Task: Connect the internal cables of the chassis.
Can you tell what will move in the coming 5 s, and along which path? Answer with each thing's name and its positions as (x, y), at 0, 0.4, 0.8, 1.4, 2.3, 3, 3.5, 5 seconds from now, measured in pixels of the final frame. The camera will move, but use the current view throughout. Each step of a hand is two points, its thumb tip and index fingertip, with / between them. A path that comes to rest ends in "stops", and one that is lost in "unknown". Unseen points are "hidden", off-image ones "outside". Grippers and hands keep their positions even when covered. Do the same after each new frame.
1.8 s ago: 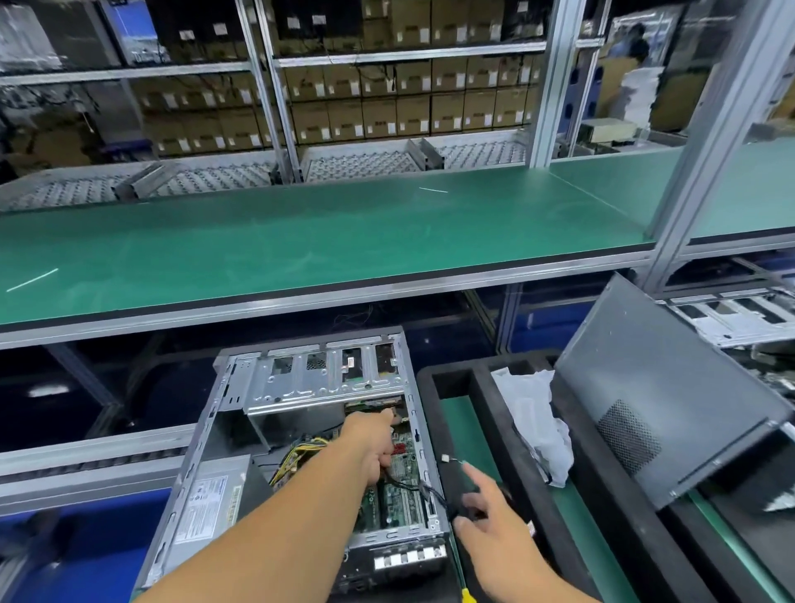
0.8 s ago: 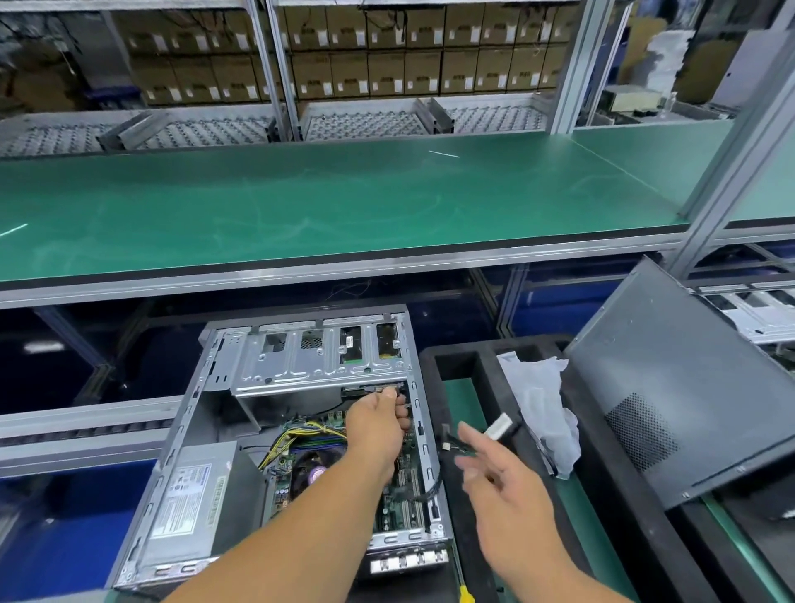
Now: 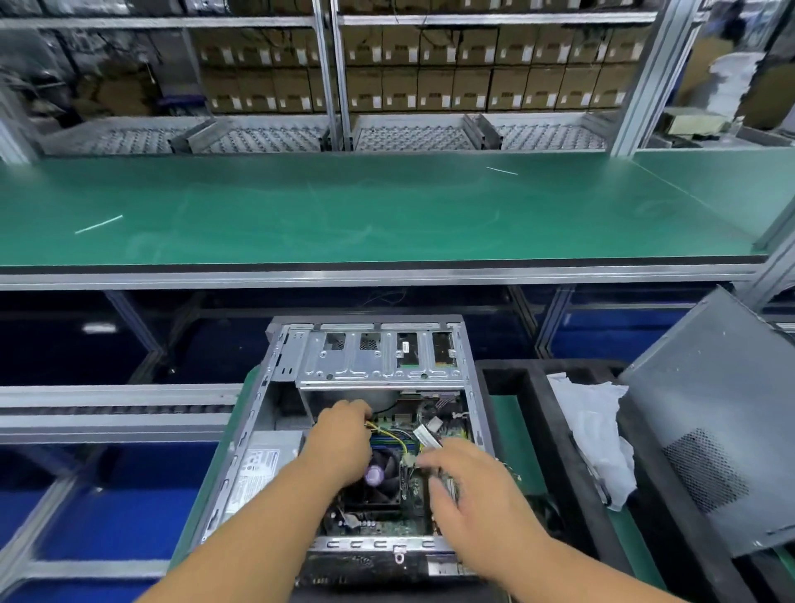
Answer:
black cable with white label: (429, 443) (438, 416) (432, 419) stops
yellow and black power cable bundle: (383, 434) (407, 444) (391, 414) (393, 412) hidden hidden (392, 412) (382, 411)
left hand: (360, 431)/(368, 411) (423, 460)/(406, 447) (374, 417)/(368, 421) (375, 413)/(375, 420) (387, 414)/(383, 426) (385, 415)/(383, 421) (379, 411)/(372, 419) (367, 410)/(360, 419)
right hand: (434, 485)/(414, 466) (458, 461)/(431, 429) (454, 466)/(428, 440) (456, 466)/(427, 440) (455, 471)/(426, 445) (450, 469)/(422, 443) (448, 463)/(422, 437) (448, 470)/(424, 443)

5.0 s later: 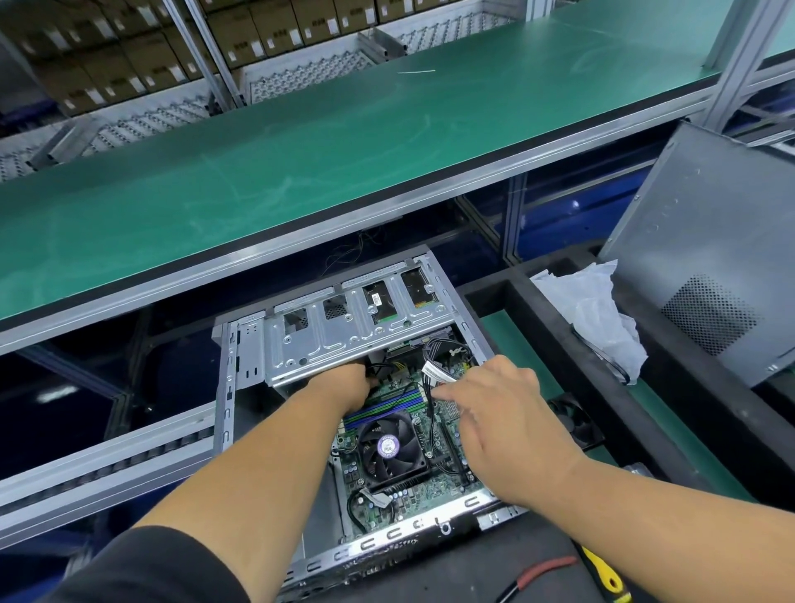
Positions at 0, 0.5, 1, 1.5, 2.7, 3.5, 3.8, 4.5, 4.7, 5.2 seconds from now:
black cable with white label: (432, 372) (431, 372) (430, 368) (435, 365) (445, 350) (419, 399) (416, 398) (416, 392) (420, 386) (418, 384)
yellow and black power cable bundle: (375, 374) (377, 374) (383, 372) (378, 377) (384, 374) (329, 399) stops
left hand: (359, 379)/(355, 391) (376, 379)/(360, 393) (365, 379)/(364, 391) (346, 388)/(353, 391) (369, 387)/(369, 382) (397, 397)/(431, 372) (415, 406)/(433, 369) (365, 395)/(368, 391) (364, 393)/(363, 391) (357, 384)/(353, 384)
right hand: (466, 414)/(431, 395) (462, 414)/(426, 395) (473, 409)/(434, 393) (477, 406)/(438, 389) (482, 401)/(441, 368) (481, 423)/(459, 439) (475, 423)/(452, 446) (440, 442)/(424, 444) (443, 435)/(431, 441) (444, 427)/(437, 436)

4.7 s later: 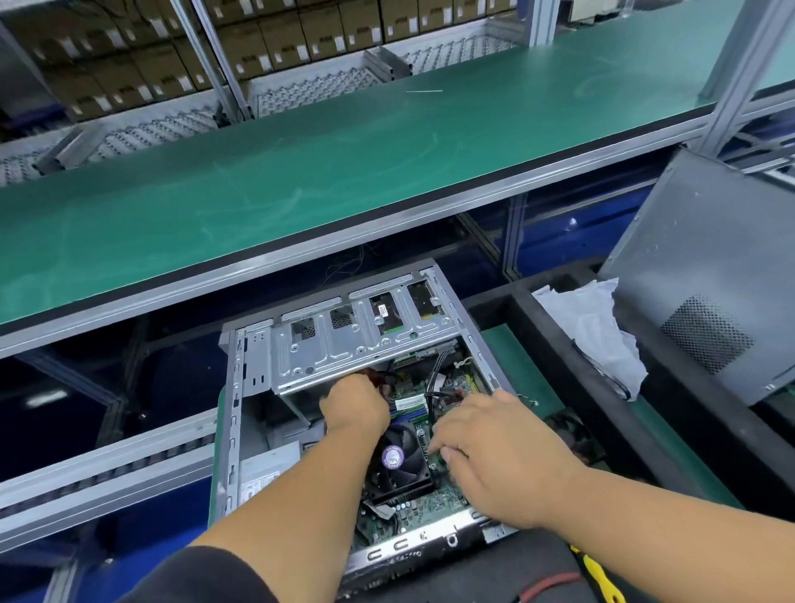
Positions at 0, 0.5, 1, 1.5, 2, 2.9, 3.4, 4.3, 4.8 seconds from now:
black cable with white label: (425, 398) (422, 396) (425, 400) (424, 398) (419, 407) (408, 445) (454, 404) (436, 399) (410, 394)
black zip tie: hidden hidden hidden hidden outside outside (502, 434) (441, 393) (432, 409)
left hand: (367, 404)/(367, 401) (360, 394)/(355, 395) (358, 405)/(359, 413) (360, 402)/(365, 408) (360, 430)/(375, 387) (347, 511)/(361, 512) (448, 393)/(404, 408) (408, 385)/(398, 392) (393, 384)/(398, 367)
right hand: (449, 447)/(437, 452) (450, 439)/(442, 447) (453, 434)/(441, 443) (450, 434)/(437, 443) (458, 501)/(444, 491) outside (534, 479)/(541, 494) (492, 422)/(470, 421) (493, 420)/(489, 436)

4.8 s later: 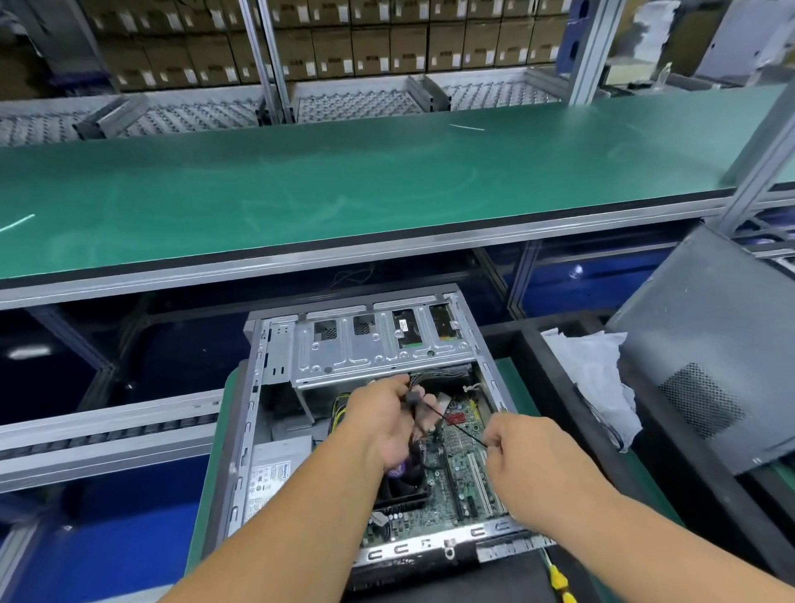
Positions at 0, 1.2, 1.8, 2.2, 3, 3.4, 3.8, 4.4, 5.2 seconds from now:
black cable with white label: (422, 407) (413, 381) (402, 382) (389, 386) (383, 389) (377, 389) (377, 387) (377, 386) (384, 384)
yellow and black power cable bundle: (340, 408) hidden hidden hidden (368, 401) (364, 402) hidden hidden hidden
left hand: (406, 395)/(413, 380) (346, 417)/(346, 425) unknown
right hand: (501, 444)/(495, 458) (432, 420)/(419, 415) (420, 416)/(408, 412) (415, 417)/(405, 421) (407, 408)/(396, 411) (390, 397)/(386, 400) (393, 403)/(379, 399) (382, 404)/(381, 401) (388, 400)/(387, 403)

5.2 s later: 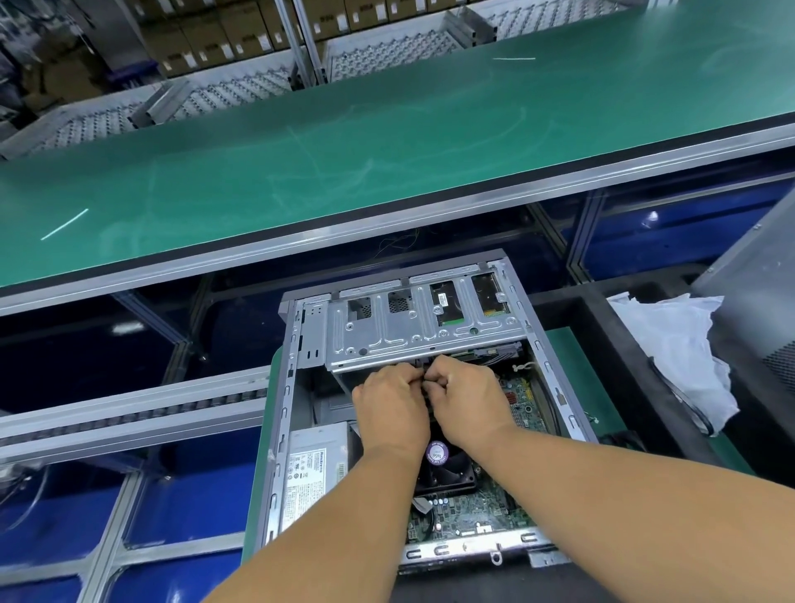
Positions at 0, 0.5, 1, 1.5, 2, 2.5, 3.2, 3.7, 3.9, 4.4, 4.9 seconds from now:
left hand: (407, 378)/(424, 374) (396, 408)/(402, 391) (428, 389)/(398, 393) (423, 377)/(400, 392) (424, 376)/(401, 389) (423, 376)/(402, 391) (428, 383)/(404, 393) (430, 385)/(408, 388) (418, 386)/(399, 400) (398, 387)/(391, 396) (412, 386)/(396, 396)
right hand: (428, 382)/(428, 386) (431, 381)/(430, 387) (436, 388)/(432, 392) (431, 390)/(428, 386) (434, 394)/(430, 387) (432, 393)/(427, 389) (431, 395)/(424, 400) (441, 391)/(435, 403) (445, 402)/(436, 412) (445, 401)/(438, 408) (427, 402)/(422, 408)

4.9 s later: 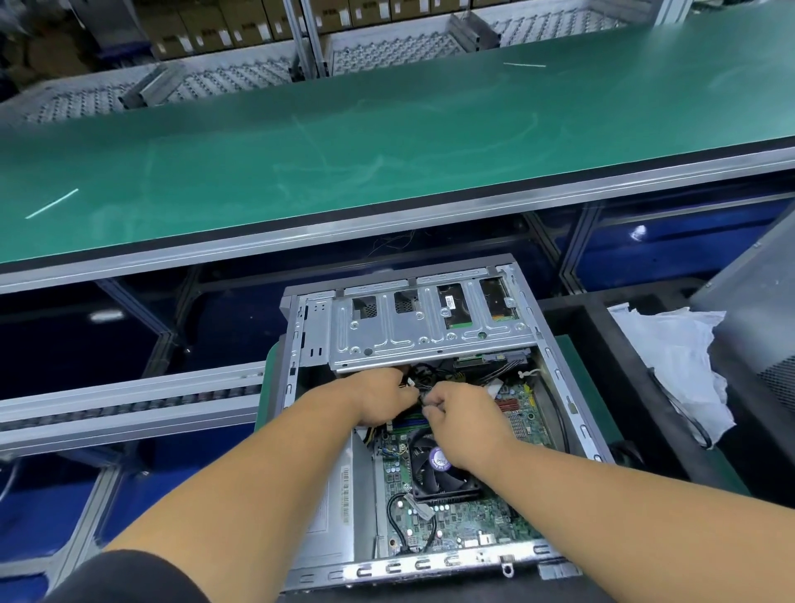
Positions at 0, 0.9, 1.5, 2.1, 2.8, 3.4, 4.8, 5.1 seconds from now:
yellow and black power cable bundle: (373, 433) (395, 391) (411, 426) stops
red-handled cutting pliers: hidden hidden outside outside (377, 476) (362, 406) (361, 405) (369, 406)
left hand: (415, 389)/(398, 399) (387, 406)/(385, 394) (468, 475)/(478, 471) (452, 515)/(470, 508) (385, 456)/(387, 460) (368, 401)/(369, 409) (366, 413)/(373, 417) (356, 413)/(373, 424)
right hand: (431, 406)/(426, 411) (525, 435)/(496, 440) outside outside (461, 418)/(467, 432) (438, 411)/(437, 423) (453, 408)/(448, 426) (455, 410)/(452, 429)

